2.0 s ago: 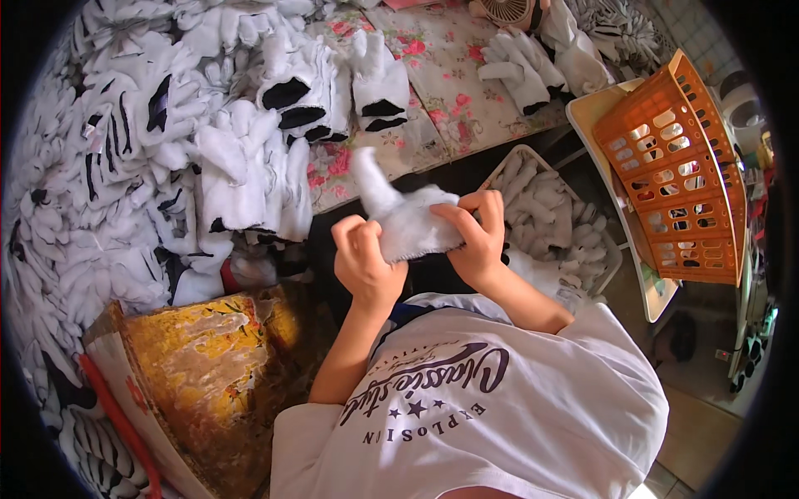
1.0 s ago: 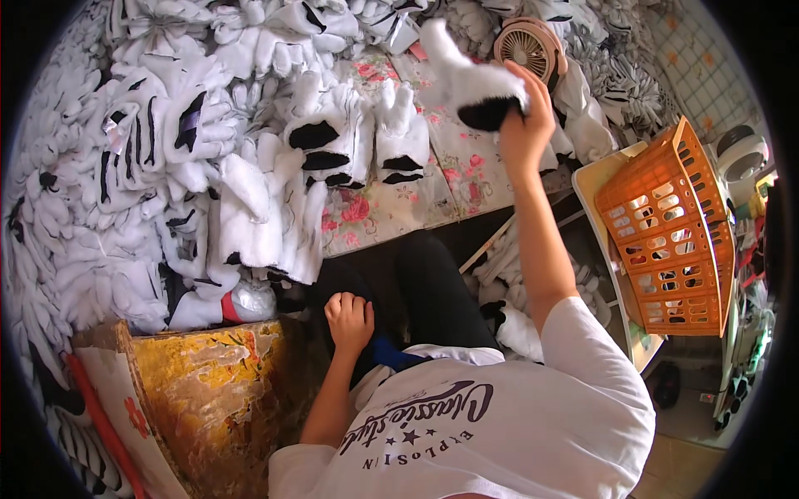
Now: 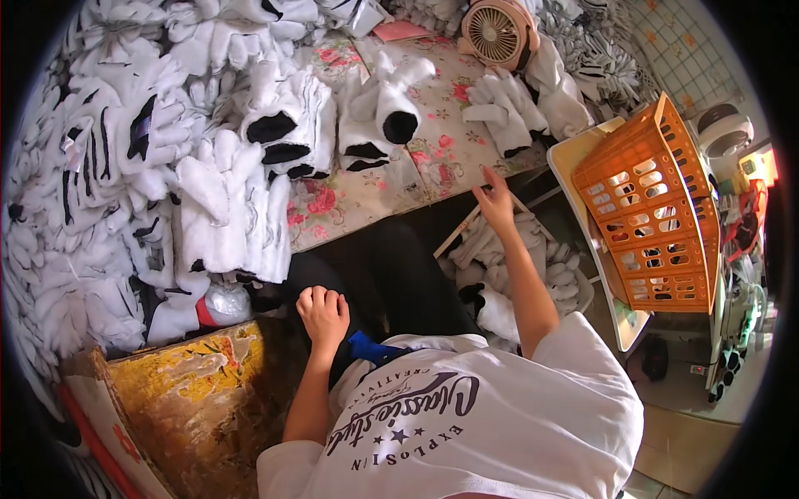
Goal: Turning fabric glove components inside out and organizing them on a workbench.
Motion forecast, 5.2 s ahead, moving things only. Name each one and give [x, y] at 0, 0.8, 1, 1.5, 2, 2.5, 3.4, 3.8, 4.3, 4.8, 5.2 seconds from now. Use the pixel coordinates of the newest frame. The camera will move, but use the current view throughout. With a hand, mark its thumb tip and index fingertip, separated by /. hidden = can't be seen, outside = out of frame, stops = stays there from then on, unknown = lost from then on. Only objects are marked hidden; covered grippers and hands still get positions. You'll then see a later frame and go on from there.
white glove with black lining: [397, 97] [451, 24] [353, 107] stops
white glove with black lining: hidden hidden hidden hidden hidden [520, 247] [495, 228] [508, 251] [524, 257] stops
left hand: [341, 297]/[335, 299] [343, 297]/[338, 298] [345, 296]/[340, 296] [341, 295]/[337, 298] [338, 296]/[333, 296] [340, 297]/[334, 297] [338, 299]/[333, 298] [341, 298]/[337, 297] [339, 300]/[334, 298] [370, 300]/[362, 292] [430, 275]/[431, 253]
right hand: [474, 188]/[485, 167] [436, 55]/[443, 29] [360, 150]/[355, 134] [475, 204]/[476, 189] [520, 248]/[517, 241] [483, 224]/[483, 219] [521, 244]/[529, 240] [541, 255]/[550, 242] [442, 273]/[448, 244] [463, 252]/[466, 237] [446, 245]/[471, 233]

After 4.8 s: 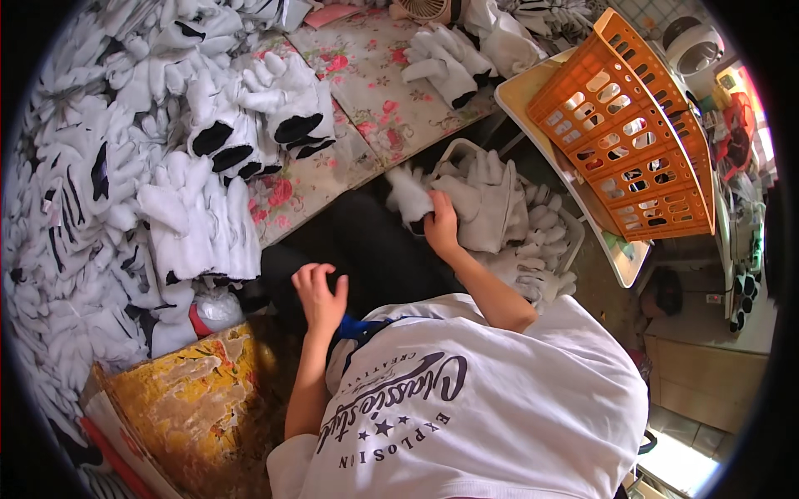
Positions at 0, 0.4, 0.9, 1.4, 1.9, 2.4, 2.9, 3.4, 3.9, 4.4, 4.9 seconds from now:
white glove with black lining: [411, 198] [377, 186] [387, 260] [386, 299] [349, 231] [352, 240] [412, 99] stops
white glove with black lining: [482, 200] [482, 200] [482, 200] [482, 200] [482, 200] [482, 200] [482, 200] [488, 198] [355, 201] [350, 254] [361, 272]
left hand: [342, 278]/[331, 270] [375, 237]/[368, 215] [332, 243]/[377, 232] [356, 357]/[382, 267] [327, 252]/[313, 260] [367, 257]/[355, 237] [365, 269]/[345, 240] [407, 276]/[395, 248] [377, 239]/[374, 216] [359, 259]/[374, 245] [359, 238]/[366, 232]
right hand: [430, 211]/[429, 195] [386, 204]/[404, 186] [415, 248]/[374, 222] [416, 276]/[362, 255] [369, 263]/[382, 231] [398, 248]/[368, 220] [487, 169]/[519, 165] [492, 238]/[492, 214] [394, 222]/[408, 184] [370, 247]/[365, 239] [387, 236]/[348, 236]

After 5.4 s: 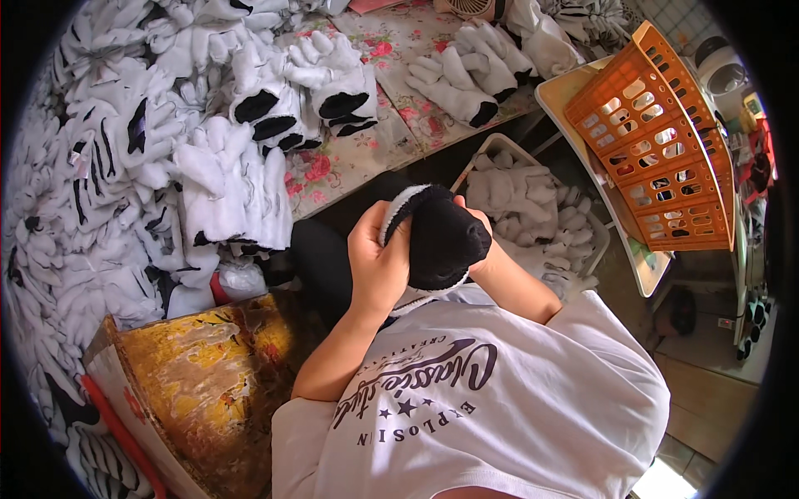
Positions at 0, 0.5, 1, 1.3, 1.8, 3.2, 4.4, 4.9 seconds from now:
white glove with black lining: [433, 240] [402, 224] [365, 203] [361, 200] [376, 195] [313, 59] stops
white glove with black lining: [512, 196] [512, 196] [512, 196] [512, 196] [512, 196] [501, 192] [415, 170] [422, 182]
left hand: [411, 210]/[416, 220] [396, 242]/[375, 232] [364, 222]/[351, 212] [380, 232]/[369, 225] [395, 233]/[362, 223] [348, 258]/[341, 248] [409, 218]/[405, 213] [401, 225]/[403, 207]
right hand: [447, 196]/[419, 204] [412, 264]/[404, 236] [405, 226]/[400, 201] [399, 221]/[400, 191] [395, 230]/[410, 206] [472, 160]/[473, 145] [403, 206]/[420, 179] [426, 232]/[426, 198]

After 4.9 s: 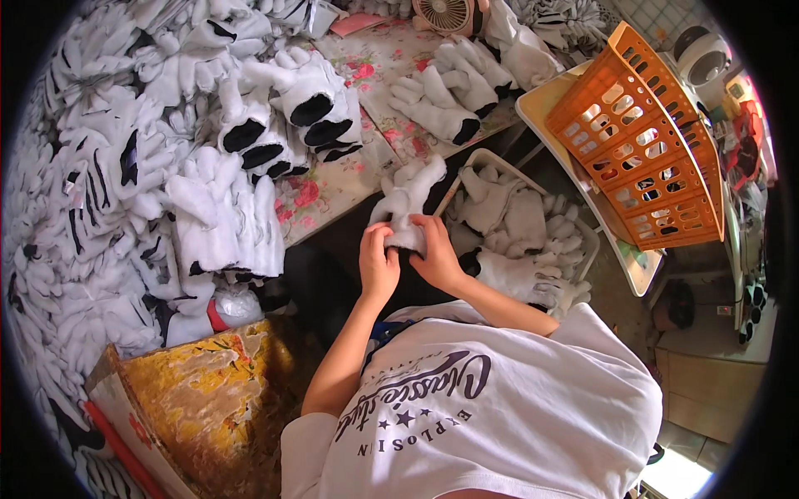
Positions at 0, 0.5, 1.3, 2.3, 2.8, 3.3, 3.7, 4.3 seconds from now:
white glove with black lining: [408, 203] [407, 174] [398, 236] [418, 256] [424, 250] [388, 220] [393, 247] [441, 96]
left hand: [390, 246]/[391, 229] [416, 232]/[407, 222] [399, 247]/[413, 226] [426, 288]/[427, 247] [416, 291]/[422, 224] [351, 230]/[339, 235] [413, 265]/[387, 238] [375, 276]/[360, 262]
right hand: [415, 252]/[413, 219] [428, 187]/[434, 179] [404, 225]/[393, 205] [455, 235]/[406, 229] [411, 206]/[382, 227] [401, 268]/[384, 241] [423, 231]/[400, 220] [485, 169]/[497, 147]

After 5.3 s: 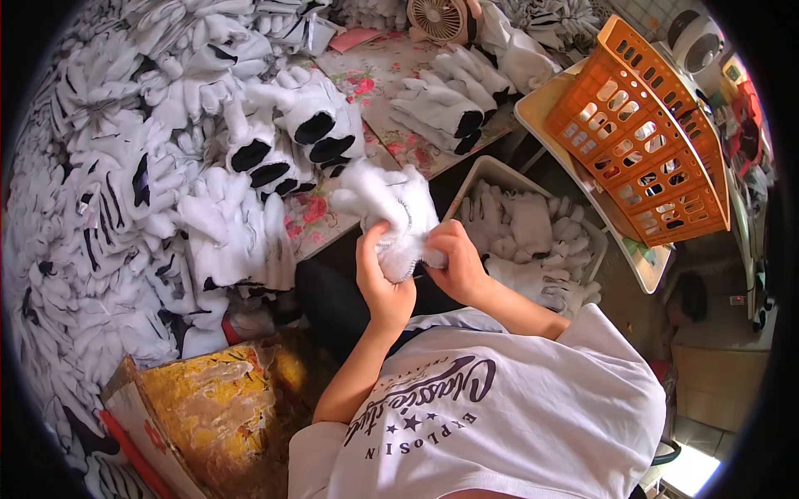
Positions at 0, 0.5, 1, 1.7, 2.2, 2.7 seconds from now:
white glove with black lining: [392, 215] [369, 231] [372, 232] [417, 259] [412, 261] [388, 268]
left hand: [405, 255]/[382, 223] [381, 263]/[373, 251] [375, 270]/[371, 250] [389, 247]/[395, 243] [383, 246]/[398, 230] [369, 258]/[367, 237]
right hand: [429, 259]/[427, 229] [390, 248]/[399, 229] [385, 207]/[395, 186] [431, 180]/[359, 180] [430, 191]/[381, 162] [402, 296]/[359, 199]

